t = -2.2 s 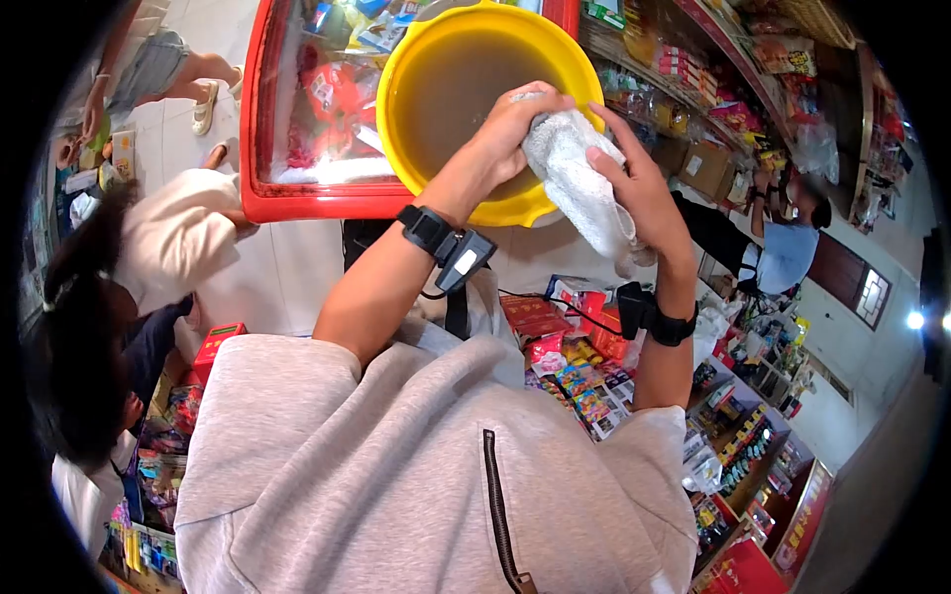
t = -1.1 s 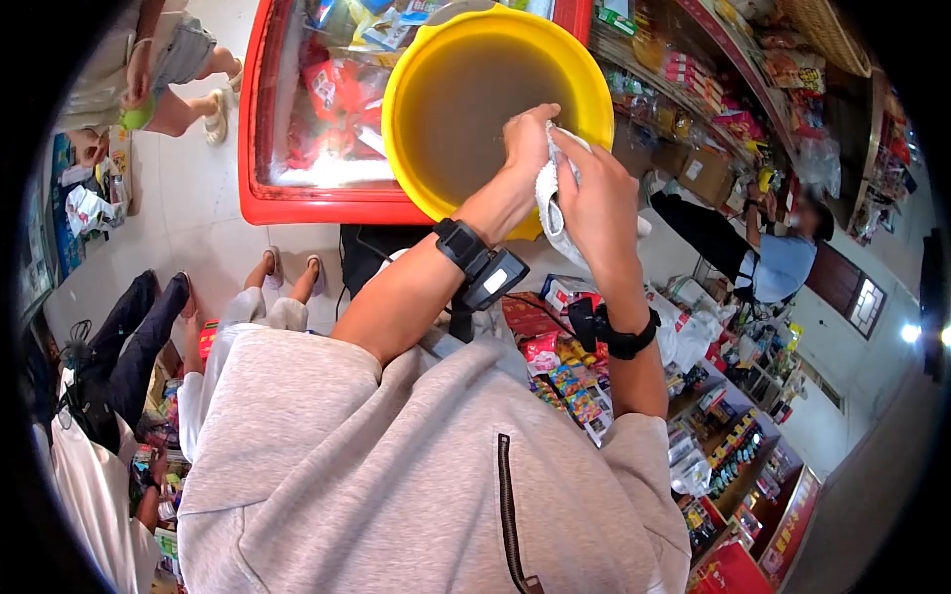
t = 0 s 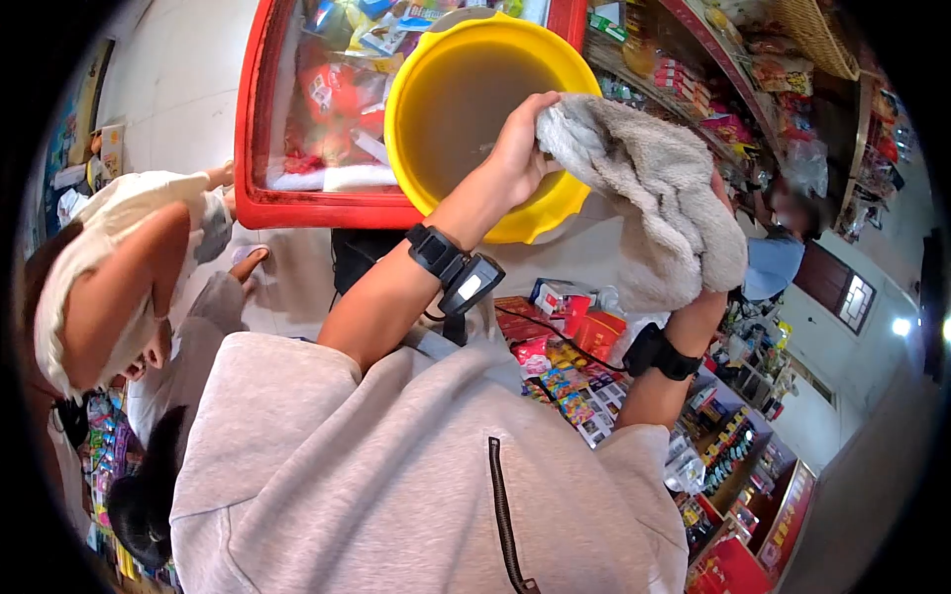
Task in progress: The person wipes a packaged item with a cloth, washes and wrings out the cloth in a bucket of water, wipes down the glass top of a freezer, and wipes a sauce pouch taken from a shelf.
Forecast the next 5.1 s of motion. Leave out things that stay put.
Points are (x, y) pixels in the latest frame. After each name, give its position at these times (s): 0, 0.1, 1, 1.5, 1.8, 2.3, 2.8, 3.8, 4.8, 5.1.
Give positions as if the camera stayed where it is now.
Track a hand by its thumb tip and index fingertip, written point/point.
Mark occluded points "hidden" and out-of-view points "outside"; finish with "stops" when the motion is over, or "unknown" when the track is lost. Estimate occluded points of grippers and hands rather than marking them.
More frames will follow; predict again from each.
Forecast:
white-grey cleaning cloth: (654, 186) (677, 188) (688, 206) (723, 167) (650, 123) (614, 140) (575, 182) (569, 140) (528, 124) (542, 127)
left hand: (553, 94)/(587, 101) (562, 102)/(587, 104) (610, 188)/(625, 166) (619, 103)/(659, 27) (606, 77)/(625, 61) (598, 98)/(607, 91) (534, 128)/(604, 143) (487, 119)/(581, 118) (504, 150)/(517, 143) (503, 135)/(547, 87)
right hand: (695, 219)/(691, 186) (715, 259)/(723, 231) (725, 192)/(706, 151) (773, 224)/(780, 200) (698, 103)/(694, 82) (576, 170)/(592, 131) (566, 226)/(536, 172) (561, 159)/(555, 158) (549, 118)/(533, 77) (550, 139)/(559, 91)

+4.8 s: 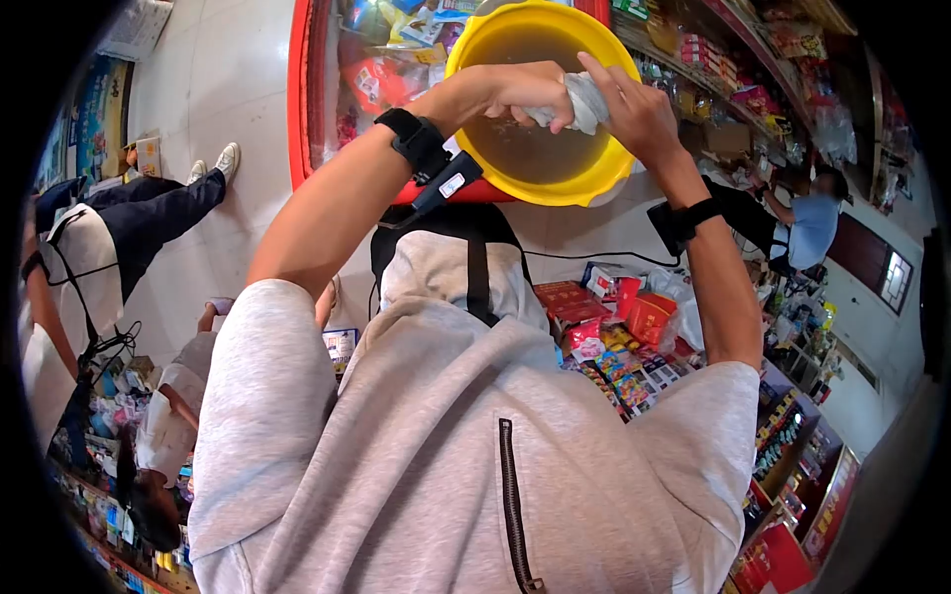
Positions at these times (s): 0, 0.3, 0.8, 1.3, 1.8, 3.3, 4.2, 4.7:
white-grey cleaning cloth: (582, 101) (595, 103) (633, 108) (667, 163) (678, 174) (217, 27) hidden hidden
left hand: (564, 125)/(574, 120) (560, 112)/(595, 66) (649, 139)/(613, 63) (652, 137)/(646, 96) (678, 163)/(716, 207) (198, 35)/(222, 20) unknown
right hand: (600, 95)/(583, 58) (603, 115)/(607, 70) (614, 158)/(645, 118) (703, 177)/(693, 142) (705, 190)/(683, 158) (232, 31)/(253, 21) unknown

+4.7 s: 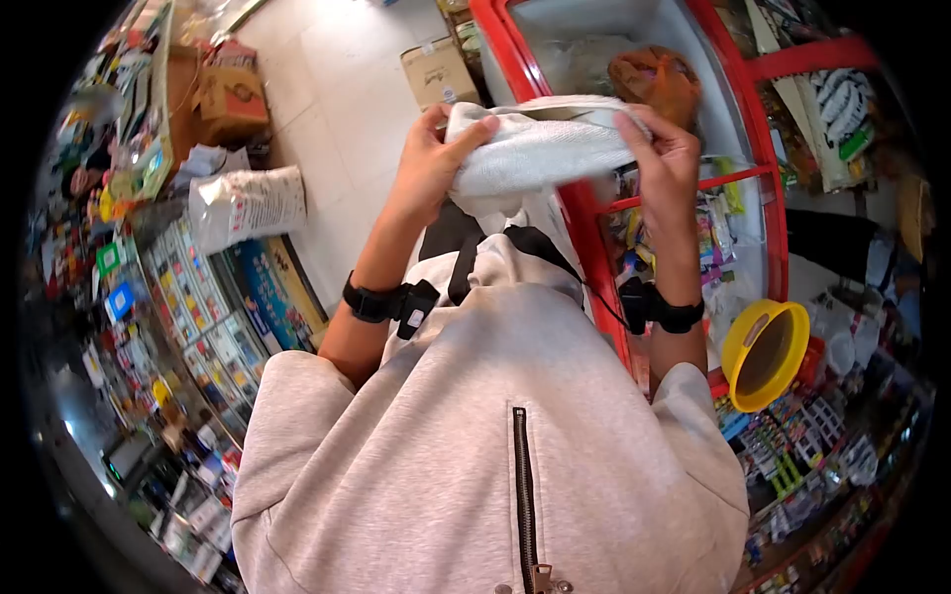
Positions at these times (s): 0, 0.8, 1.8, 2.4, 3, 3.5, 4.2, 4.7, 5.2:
white-grey cleaning cloth: (538, 146) outside outside outside outside outside outside outside outside
left hand: (493, 122)/(477, 117) outside outside outside outside outside outside unknown
right hand: (614, 120)/(608, 111) outside unknown

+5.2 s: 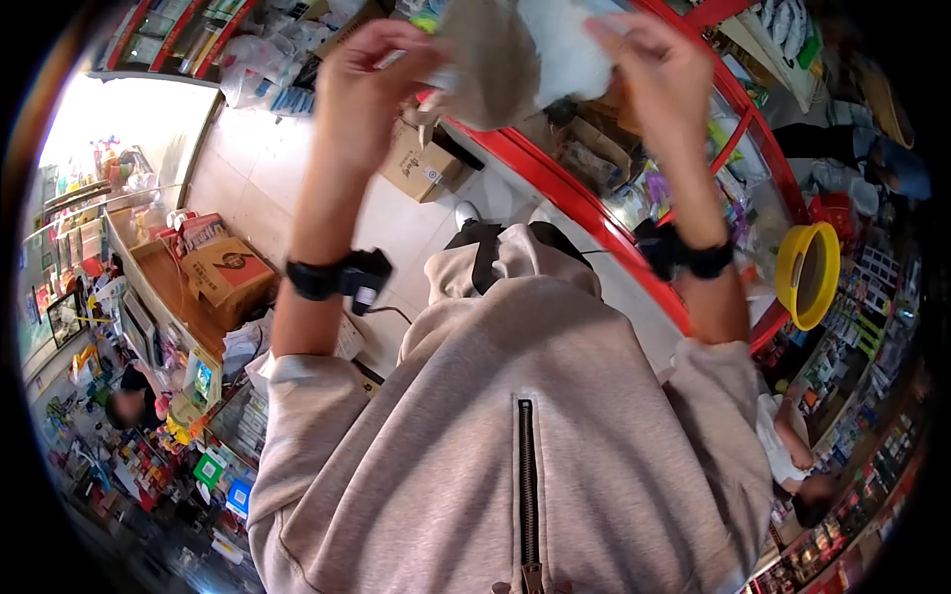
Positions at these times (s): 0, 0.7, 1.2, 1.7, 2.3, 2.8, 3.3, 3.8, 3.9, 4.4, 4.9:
white-grey cleaning cloth: (517, 56) (533, 95) (533, 142) (589, 151) (662, 83) (684, 71) (595, 108) (582, 128) (579, 130) (584, 119) (590, 122)
left hand: (429, 51)/(426, 40) (497, 124)/(509, 95) (479, 139)/(479, 115) (511, 141)/(506, 113) (616, 36)/(621, 18) outside (541, 167)/(547, 159) (521, 191)/(528, 179) (520, 192)/(525, 180) (612, 174)/(594, 166) (602, 193)/(602, 180)
right hand: (589, 36)/(589, 26) (543, 142)/(550, 112) (586, 152)/(580, 125) (658, 172)/(658, 148) (738, 110)/(737, 94) (779, 56)/(777, 45) (614, 194)/(613, 182) (600, 203)/(602, 193) (613, 164)/(616, 158) (632, 84)/(639, 89) (646, 97)/(653, 99)

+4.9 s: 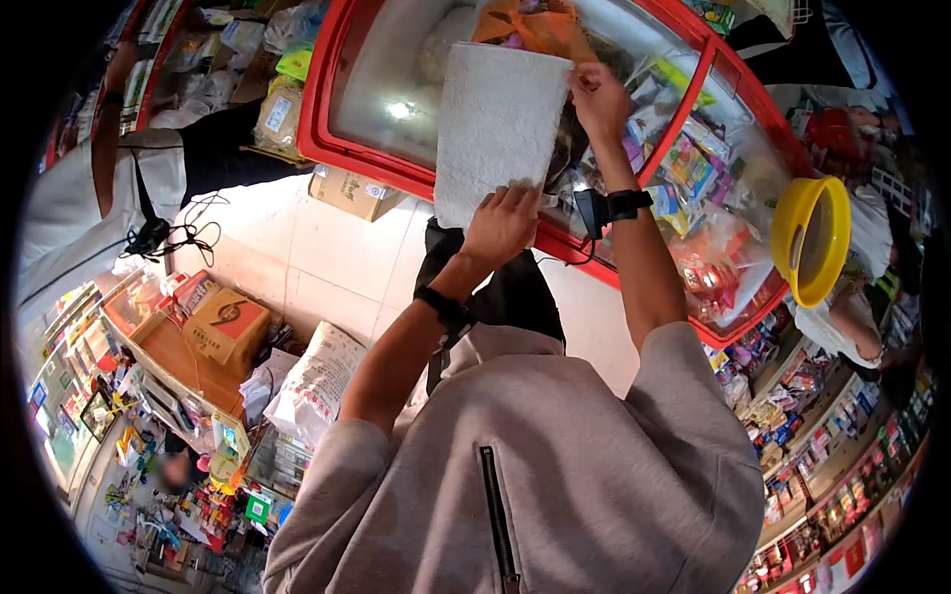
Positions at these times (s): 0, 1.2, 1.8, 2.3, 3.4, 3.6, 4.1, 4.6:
white-grey cleaning cloth: (499, 131) (489, 159) (497, 123) (498, 114) (493, 146) (489, 152) (493, 110) (472, 132)
left hand: (533, 217)/(529, 200) (428, 243)/(440, 231) (444, 123)/(433, 110) (423, 143)/(438, 117) (459, 107)/(450, 111) (452, 102)/(428, 90) (417, 152)/(422, 135) (493, 170)/(490, 125)
right hand: (569, 72)/(580, 70) (528, 242)/(520, 223) (541, 124)/(568, 105) (575, 146)/(570, 133) (532, 120)/(555, 100) (529, 124)/(542, 104) (530, 184)/(528, 169) (504, 168)/(504, 139)

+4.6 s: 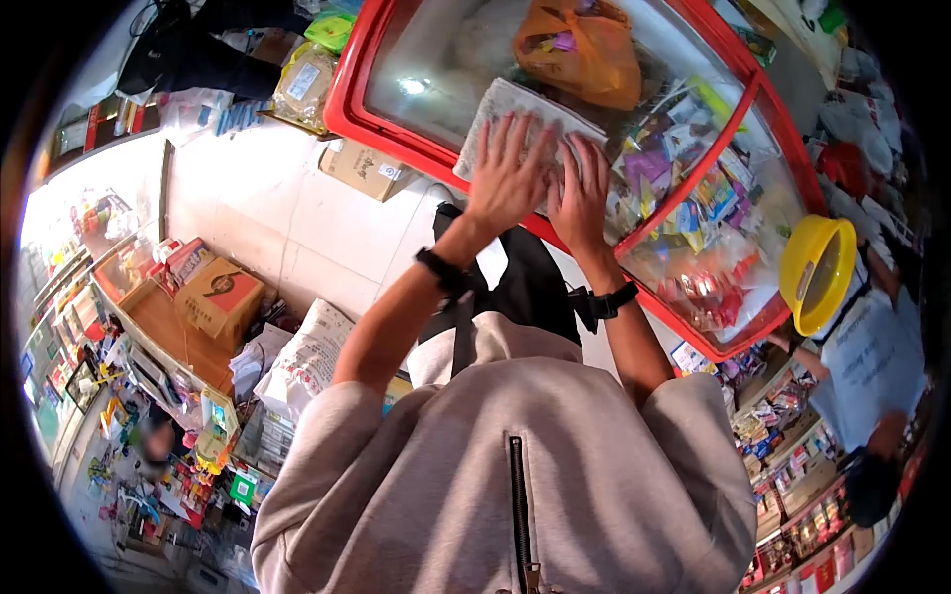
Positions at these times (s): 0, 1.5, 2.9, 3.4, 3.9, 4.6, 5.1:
white-grey cleaning cloth: (530, 131) outside (564, 32) outside (601, 43) (624, 136) (682, 56)
left hand: (545, 172)/(552, 127) outside (579, 45)/(595, 9) (660, 2)/outside (616, 62)/(630, 29) (632, 152)/(654, 123) (717, 73)/(734, 52)
right hand: (557, 172)/(563, 143) outside (578, 52)/(592, 25) (653, 8)/outside (614, 67)/(627, 43) (632, 162)/(650, 139) (716, 81)/(733, 67)

